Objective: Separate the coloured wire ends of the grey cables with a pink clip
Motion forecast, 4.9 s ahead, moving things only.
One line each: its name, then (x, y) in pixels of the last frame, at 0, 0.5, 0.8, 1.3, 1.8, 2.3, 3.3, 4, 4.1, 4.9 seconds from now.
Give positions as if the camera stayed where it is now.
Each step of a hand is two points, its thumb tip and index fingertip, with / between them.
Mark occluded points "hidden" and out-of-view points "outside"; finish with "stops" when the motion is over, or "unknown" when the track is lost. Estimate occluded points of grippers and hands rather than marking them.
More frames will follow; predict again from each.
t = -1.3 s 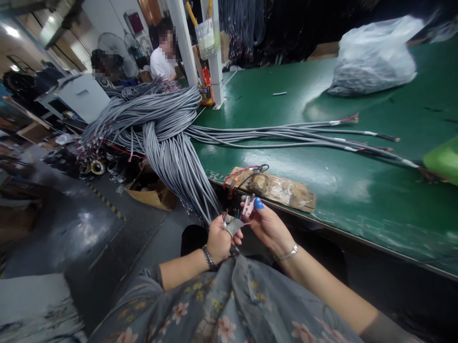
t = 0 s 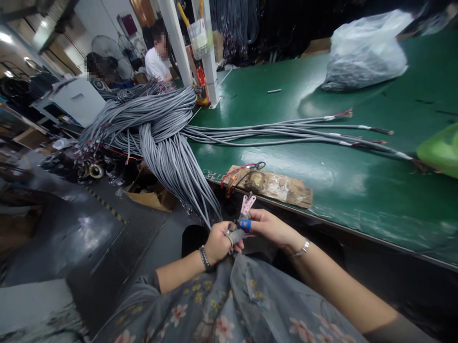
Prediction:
left hand: (248, 231)/(240, 240) (241, 219)/(235, 227) (240, 220)/(237, 230) (239, 222)/(235, 232) (237, 221)/(234, 232) (236, 220)/(232, 230) (242, 230)/(236, 240) (237, 225)/(235, 235) (238, 223)/(238, 232) (243, 219)/(241, 228)
right hand: (238, 224)/(242, 227) (241, 224)/(242, 226) (241, 223)/(244, 226) (236, 220)/(240, 224) (234, 218)/(235, 221) (233, 218)/(237, 223) (236, 223)/(237, 213) (253, 206)/(245, 212) (258, 199)/(245, 209) (253, 193)/(243, 203)

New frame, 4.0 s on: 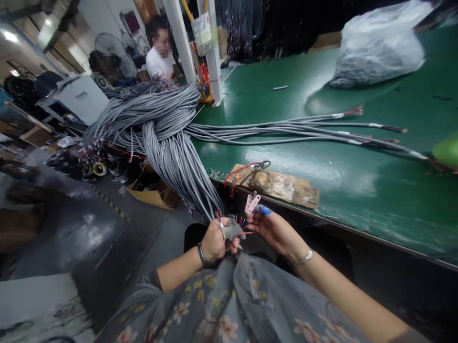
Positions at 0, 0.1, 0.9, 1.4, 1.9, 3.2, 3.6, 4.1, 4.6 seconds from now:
left hand: (241, 225)/(239, 234) (242, 222)/(241, 232) (246, 218)/(245, 227) (246, 216)/(245, 225) (247, 215)/(244, 225) (245, 219)/(241, 230) stops
right hand: (257, 206)/(248, 211) (262, 199)/(249, 208) (258, 192)/(247, 202) (258, 195)/(249, 205) (256, 192)/(245, 200) (248, 220)/(249, 224) (256, 201)/(246, 211) (245, 218)/(245, 219) (245, 217)/(244, 220)

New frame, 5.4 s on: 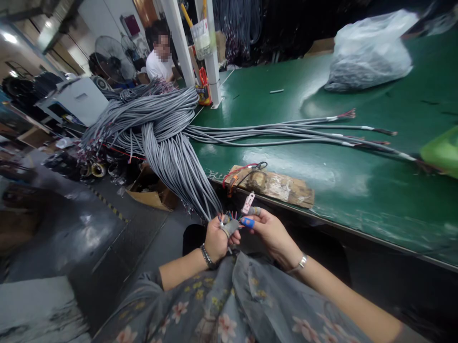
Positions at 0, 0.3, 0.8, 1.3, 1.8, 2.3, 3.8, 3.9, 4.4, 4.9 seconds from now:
left hand: (240, 218)/(236, 229) (238, 217)/(235, 227) (244, 215)/(241, 224) (244, 215)/(239, 226) (241, 213)/(237, 224) (242, 211)/(237, 221) (248, 224)/(241, 234) (244, 221)/(239, 230) (244, 222)/(240, 233) (239, 216)/(237, 224)
right hand: (240, 219)/(246, 215) (244, 216)/(244, 214) (254, 197)/(250, 210) (257, 193)/(244, 201) (253, 198)/(244, 206) (254, 195)/(242, 202) (245, 217)/(251, 223) (247, 217)/(250, 221) (240, 217)/(244, 222) (253, 203)/(249, 212)

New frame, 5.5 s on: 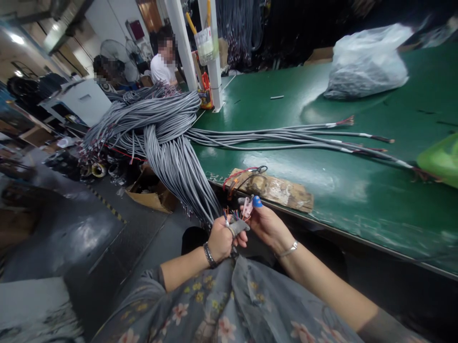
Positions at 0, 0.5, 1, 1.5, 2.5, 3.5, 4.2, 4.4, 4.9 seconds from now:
grey cable with coloured wire ends: hidden hidden hidden hidden (243, 254) (235, 239) (228, 243) (229, 243) (226, 237)
left hand: (248, 219)/(243, 229) (245, 223)/(241, 232) (243, 216)/(240, 225) (243, 220)/(238, 229) (254, 257)/(257, 244) (248, 235)/(244, 238) (246, 241)/(240, 246) (246, 241)/(240, 248) (239, 232)/(236, 243)
right hand: (250, 195)/(245, 204) (261, 195)/(244, 206) (251, 197)/(245, 204) (258, 196)/(246, 203) (253, 263)/(248, 249) (243, 234)/(247, 233) (234, 233)/(238, 235) (236, 233)/(239, 234) (240, 228)/(243, 231)

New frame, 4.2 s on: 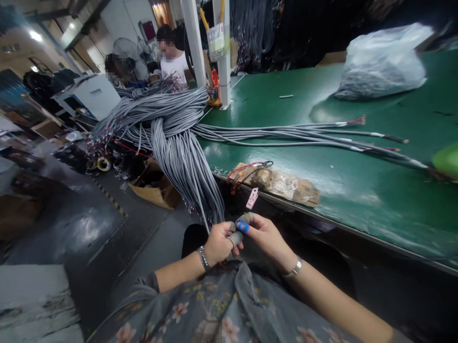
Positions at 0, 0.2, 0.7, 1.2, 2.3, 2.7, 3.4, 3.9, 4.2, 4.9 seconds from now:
grey cable with coloured wire ends: (230, 234) (230, 235) (227, 229) (233, 229) (230, 224) (231, 228) (229, 221) stops
left hand: (248, 234)/(241, 239) (248, 234)/(241, 240) (241, 224)/(237, 235) (251, 224)/(245, 237) (245, 224)/(237, 225) (252, 230)/(241, 234) (240, 216)/(234, 224) (242, 221)/(235, 229) (242, 217)/(235, 227) (239, 215)/(233, 225)
right hand: (236, 224)/(240, 227) (238, 224)/(241, 227) (243, 219)/(245, 224) (242, 218)/(245, 223) (241, 219)/(247, 225) (242, 222)/(245, 227) (240, 221)/(246, 227) (236, 214)/(239, 217) stops

